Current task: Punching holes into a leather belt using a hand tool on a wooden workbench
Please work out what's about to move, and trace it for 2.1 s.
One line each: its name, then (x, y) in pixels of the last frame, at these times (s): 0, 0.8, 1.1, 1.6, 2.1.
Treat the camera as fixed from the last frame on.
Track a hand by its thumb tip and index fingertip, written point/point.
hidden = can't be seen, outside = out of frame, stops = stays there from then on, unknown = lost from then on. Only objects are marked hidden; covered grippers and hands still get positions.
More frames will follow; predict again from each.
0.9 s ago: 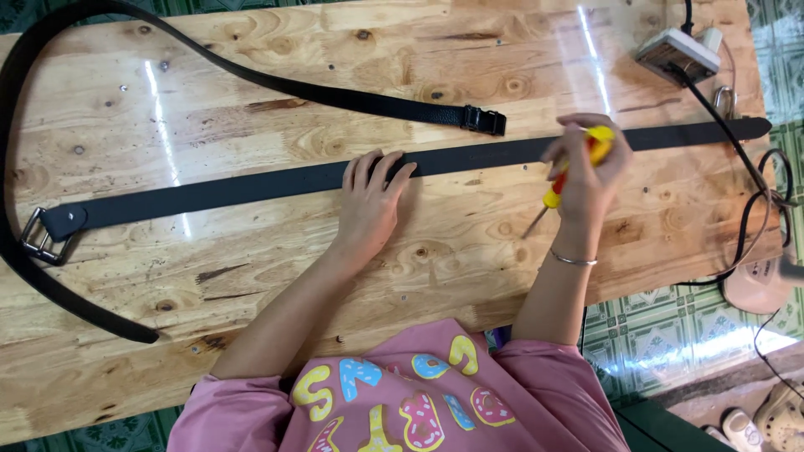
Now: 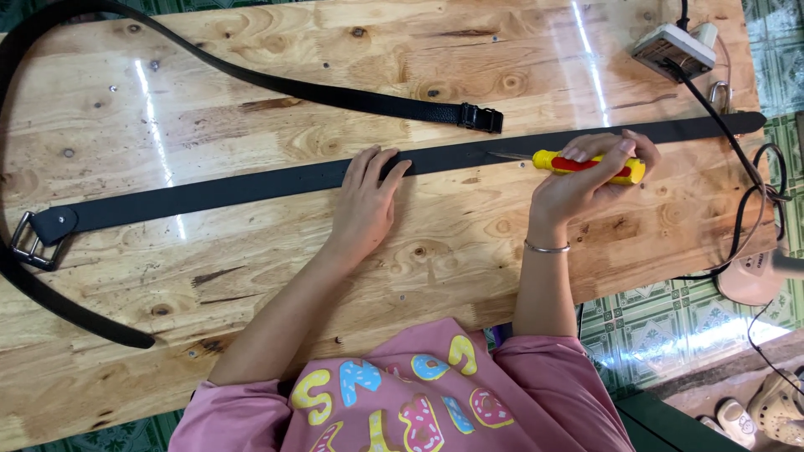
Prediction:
yellow and red handled awl: (578, 164) (566, 128) (573, 118) (597, 120) (609, 122)
right hand: (631, 145)/(621, 140) (535, 113)/(610, 108) (567, 111)/(578, 99) (618, 114)/(621, 92) (623, 117)/(638, 95)

